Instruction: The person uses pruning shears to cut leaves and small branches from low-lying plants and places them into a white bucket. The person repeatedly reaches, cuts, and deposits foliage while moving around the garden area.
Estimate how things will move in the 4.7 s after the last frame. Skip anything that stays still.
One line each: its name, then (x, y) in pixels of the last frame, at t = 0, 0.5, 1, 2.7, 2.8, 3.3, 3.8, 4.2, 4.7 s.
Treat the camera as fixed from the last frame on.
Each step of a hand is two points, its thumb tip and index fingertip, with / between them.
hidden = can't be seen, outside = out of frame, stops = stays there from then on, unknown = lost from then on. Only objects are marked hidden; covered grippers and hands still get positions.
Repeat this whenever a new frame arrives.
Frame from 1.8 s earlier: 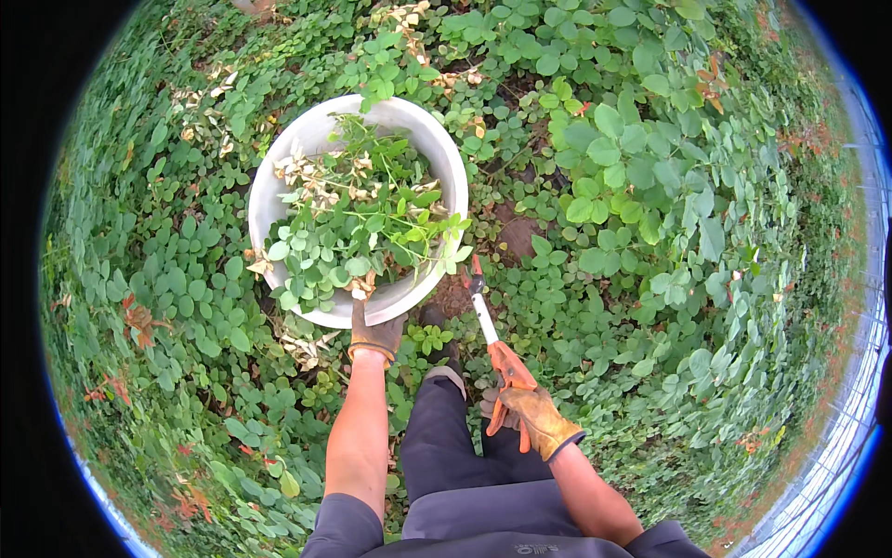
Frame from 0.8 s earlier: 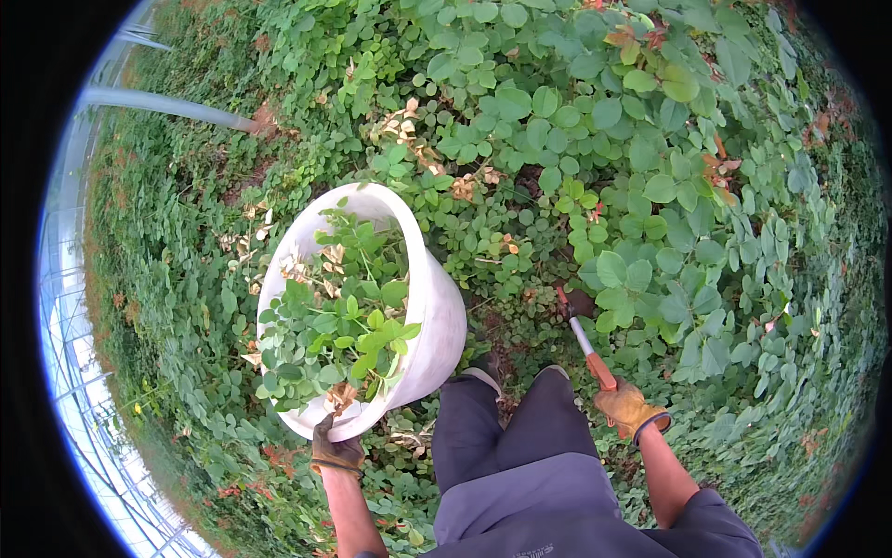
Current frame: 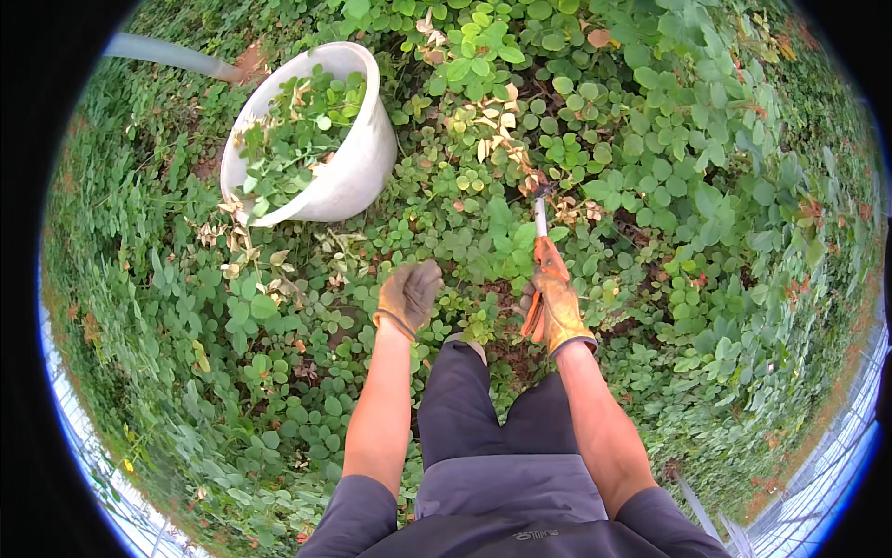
orange-handled pruning shears: (542, 244) (300, 190) (558, 309) (559, 344) (563, 345) (573, 361) (582, 417) (535, 440) (524, 428)
branch with dried tan leaves: (499, 128) (211, 79) (280, 137) stops
green leafy sprig: hidden hidden hidden (305, 158) (289, 126) (313, 103) hidden hidden hidden
left hand: (401, 267)/(421, 264) (409, 333)/(419, 338) (487, 276)/(501, 260) (292, 196)/(300, 198) (264, 168)/(281, 177) (395, 377)/(403, 385) (374, 352)/(380, 359) (447, 327)/(432, 317) (468, 307)/(459, 306)
right hand: (538, 279)/(535, 280) (343, 265)/(341, 261) (574, 388)/(564, 367) (574, 396)/(577, 383) (576, 394)/(578, 382) (582, 403)/(587, 391) (578, 416)/(570, 424) (522, 439)/(519, 442) (509, 433)/(510, 430)

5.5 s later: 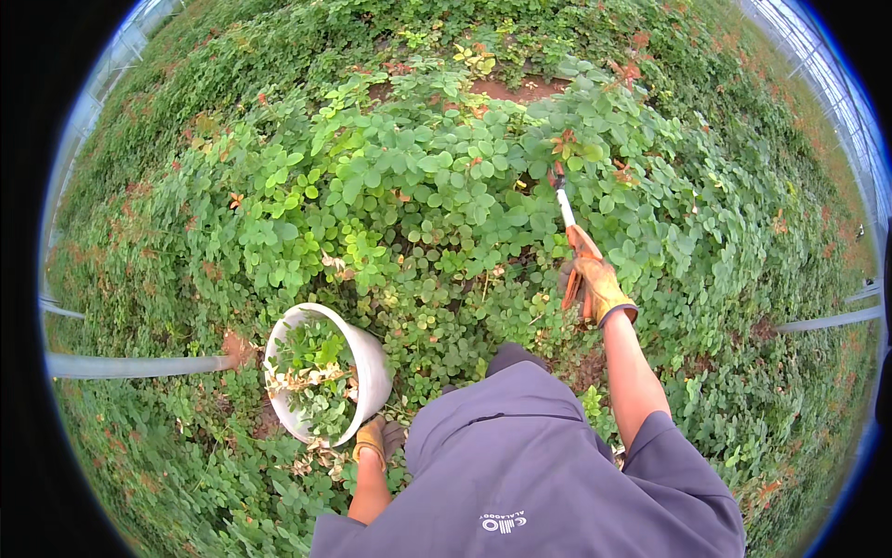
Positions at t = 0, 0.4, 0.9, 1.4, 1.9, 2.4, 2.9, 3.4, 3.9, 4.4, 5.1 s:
orange-handled pruning shears: (573, 230) (606, 232) (585, 247) (561, 218) (544, 286) (513, 292) (524, 297) (463, 296) (391, 297) (353, 306) (428, 313)
leafy shoot with reddish tip: (571, 149) (571, 149) (571, 149) (556, 144) (474, 234) (354, 328) (305, 347) hidden hidden hidden hidden
small dried leaf sprig: (334, 265) (334, 265) (334, 265) (334, 265) (334, 265) (334, 265) (334, 265) (334, 265) (334, 265) (323, 293) (319, 367)
left hand: (384, 420)/(388, 422) (390, 412)/(400, 416) (374, 396)/(379, 399) (387, 403)/(390, 405) (410, 355)/(395, 344) (355, 332)/(362, 336) (339, 407)/(350, 410) (379, 445)/(385, 454) (367, 439)/(373, 444) (356, 419)/(366, 419) (364, 341)/(358, 329)
right hand: (575, 271)/(576, 258) (605, 258)/(607, 238) (588, 278)/(587, 254) (565, 238)/(557, 237) (565, 318)/(558, 318) (556, 331)/(551, 316) (556, 329)/(557, 319) (493, 319)/(495, 313) (414, 316)/(418, 311) (370, 331)/(373, 319) (437, 351)/(440, 348)

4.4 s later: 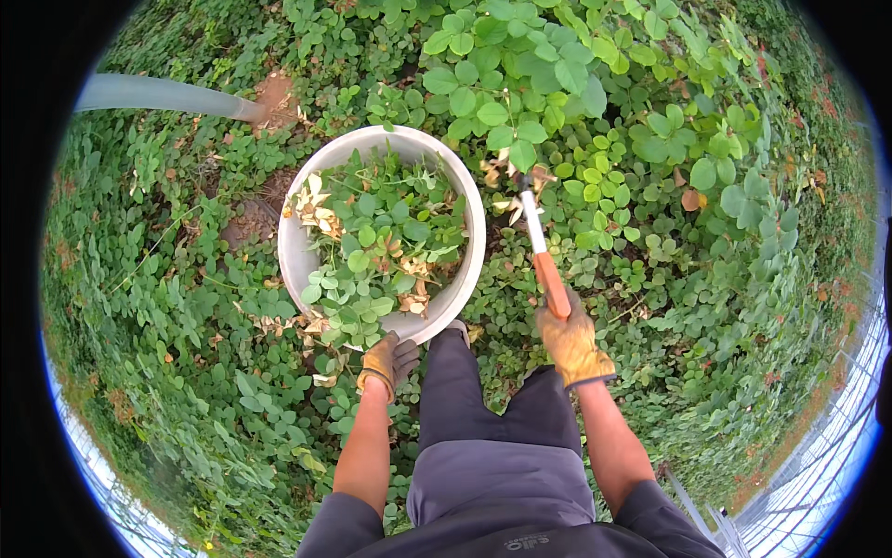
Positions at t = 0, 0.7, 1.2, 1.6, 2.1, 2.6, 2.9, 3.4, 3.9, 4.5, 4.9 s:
white plastic bucket: (381, 237) (381, 237) (381, 237) (381, 237) (381, 237) (381, 237) (381, 237) (381, 237) (373, 228) (295, 226) (262, 59)
orange-handled pruning shears: (539, 248) (595, 325) (582, 291) (590, 270) (587, 232) (571, 294) (514, 316) (457, 293) (575, 319) (597, 351) (583, 343)
small dried leaf sprig: (509, 184) (412, 264) hidden hidden hidden hidden hidden hidden hidden hidden hidden
long green stem with leaves: hidden hidden (435, 184) (424, 189) (438, 187) (422, 217) (404, 214) hidden hidden hidden hidden
left hand: (394, 335)/(405, 339) (497, 279)/(498, 253) (505, 199)/(498, 201) (482, 200)/(475, 207) (495, 199)/(487, 209) (415, 238)/(424, 238) (394, 302)/(406, 316) (401, 339)/(419, 356) (385, 316)/(393, 317) (319, 390)/(328, 388) (180, 240)/(193, 225)
right hand: (543, 308)/(551, 289) (579, 382)/(578, 374) (590, 347)/(595, 328) (597, 316)/(593, 306) (593, 261)/(586, 258) (584, 344)/(578, 333) (543, 368)/(542, 352) (465, 321)/(462, 321) (592, 373)/(581, 364) (595, 370)/(596, 355) (558, 341)/(557, 324)

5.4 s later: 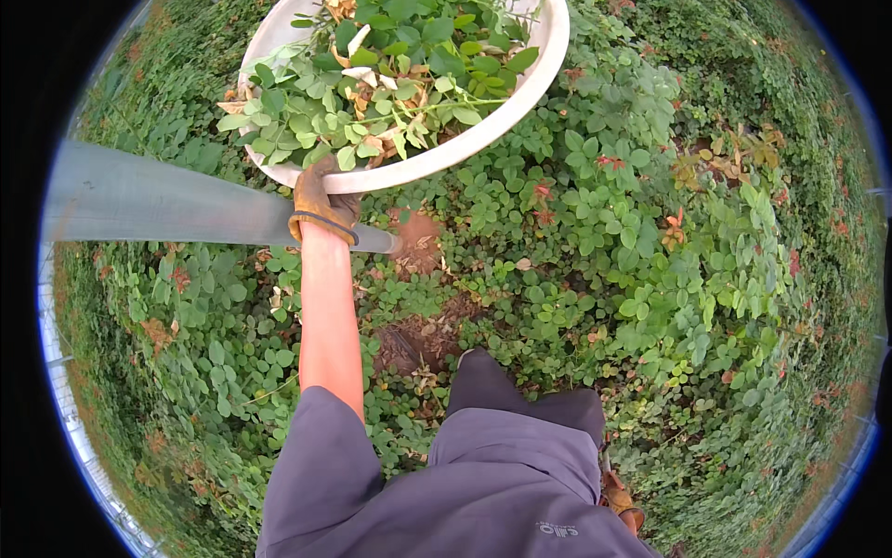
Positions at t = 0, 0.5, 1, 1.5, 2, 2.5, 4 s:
white plastic bucket: (404, 77) (332, 136) stops
orange-handled pruning shears: (644, 460) (637, 456) (495, 288) (460, 291) (353, 125) (426, 252) (428, 311)
clump of dead leaves: hidden hidden (410, 180) (427, 214) (308, 101) (353, 152) hidden
left hand: (328, 156)/(329, 165) (358, 180)/(355, 180) (366, 228)/(366, 194) (369, 206)/(359, 198) (347, 179)/(330, 182) (435, 248)/(446, 258) (420, 301)/(430, 312)
right hand: (606, 480)/(602, 477) (638, 484)/(642, 485) (519, 317)/(521, 317) (471, 305)/(469, 312) (358, 157)/(357, 155) (430, 301)/(436, 291) (550, 363)/(556, 363)

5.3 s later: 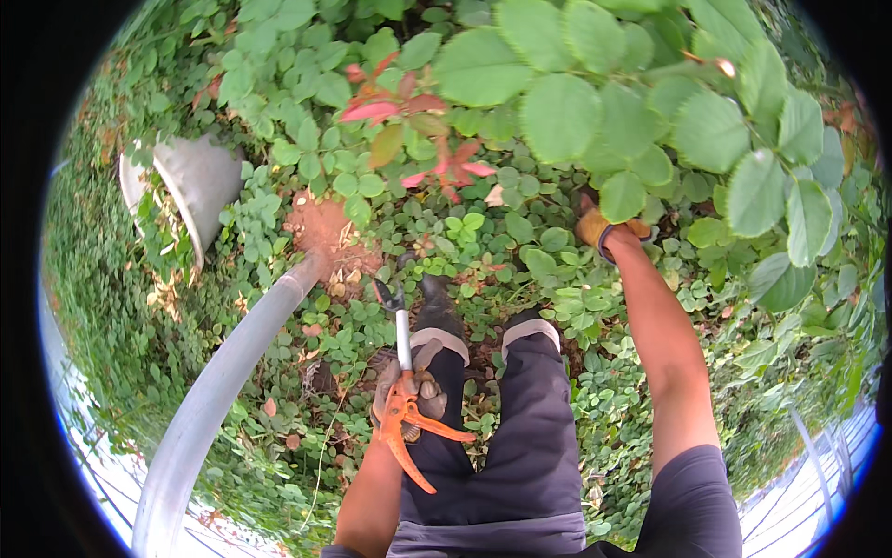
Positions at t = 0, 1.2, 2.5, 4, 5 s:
orange-handled pruning shears: (406, 374) (400, 390) (316, 352) (554, 213) (397, 211)
thin green cutting with bud: hidden hidden hidden (371, 53) (115, 244)
left hand: (390, 360)/(431, 349) (391, 392)/(409, 381) (326, 335)/(351, 342) (389, 50)/(396, 29) (72, 267)/(83, 249)
right hand: (579, 212)/(585, 203) (461, 202)/(466, 198) (335, 431)/(340, 358) (522, 223)/(519, 216) (429, 383)/(439, 360)

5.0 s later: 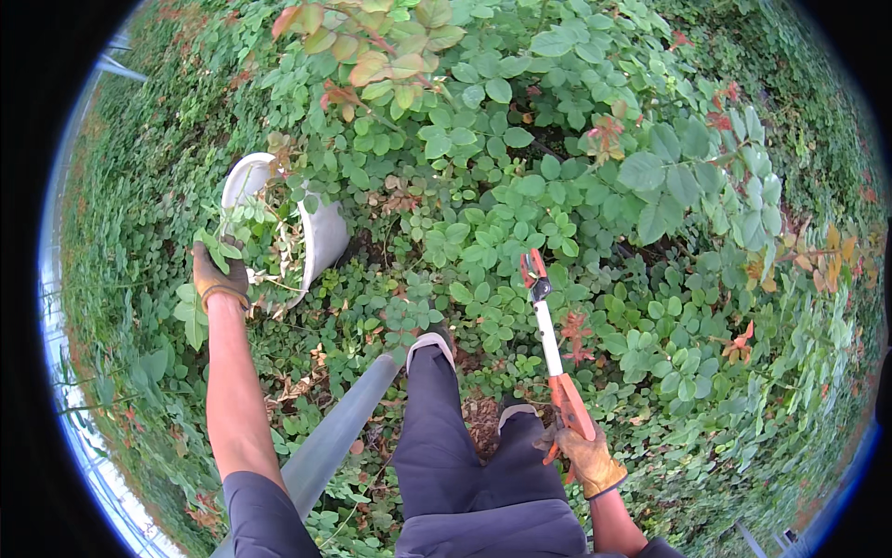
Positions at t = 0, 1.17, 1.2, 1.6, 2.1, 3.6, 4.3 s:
orange-handled pruning shears: (553, 363) (433, 306) (430, 300) (356, 205) (370, 198) (279, 177) (336, 196)
thin green cutting with bud: (230, 244) (261, 274) stops
sprig with bronze leaves: (283, 153) (283, 153) (283, 153) (283, 153) (283, 153) (224, 213) (235, 236)
left hand: (196, 239)/(215, 233) (378, 316)/(398, 317) (366, 315)/(385, 319) (317, 306)/(337, 316) (357, 314)/(371, 306) stops
right hand: (554, 431)/(553, 424) (452, 348)/(454, 343) (446, 343)/(449, 339) (367, 228)/(378, 230) (377, 219)/(390, 222) (303, 205)/(316, 201) (343, 212)/(351, 214)

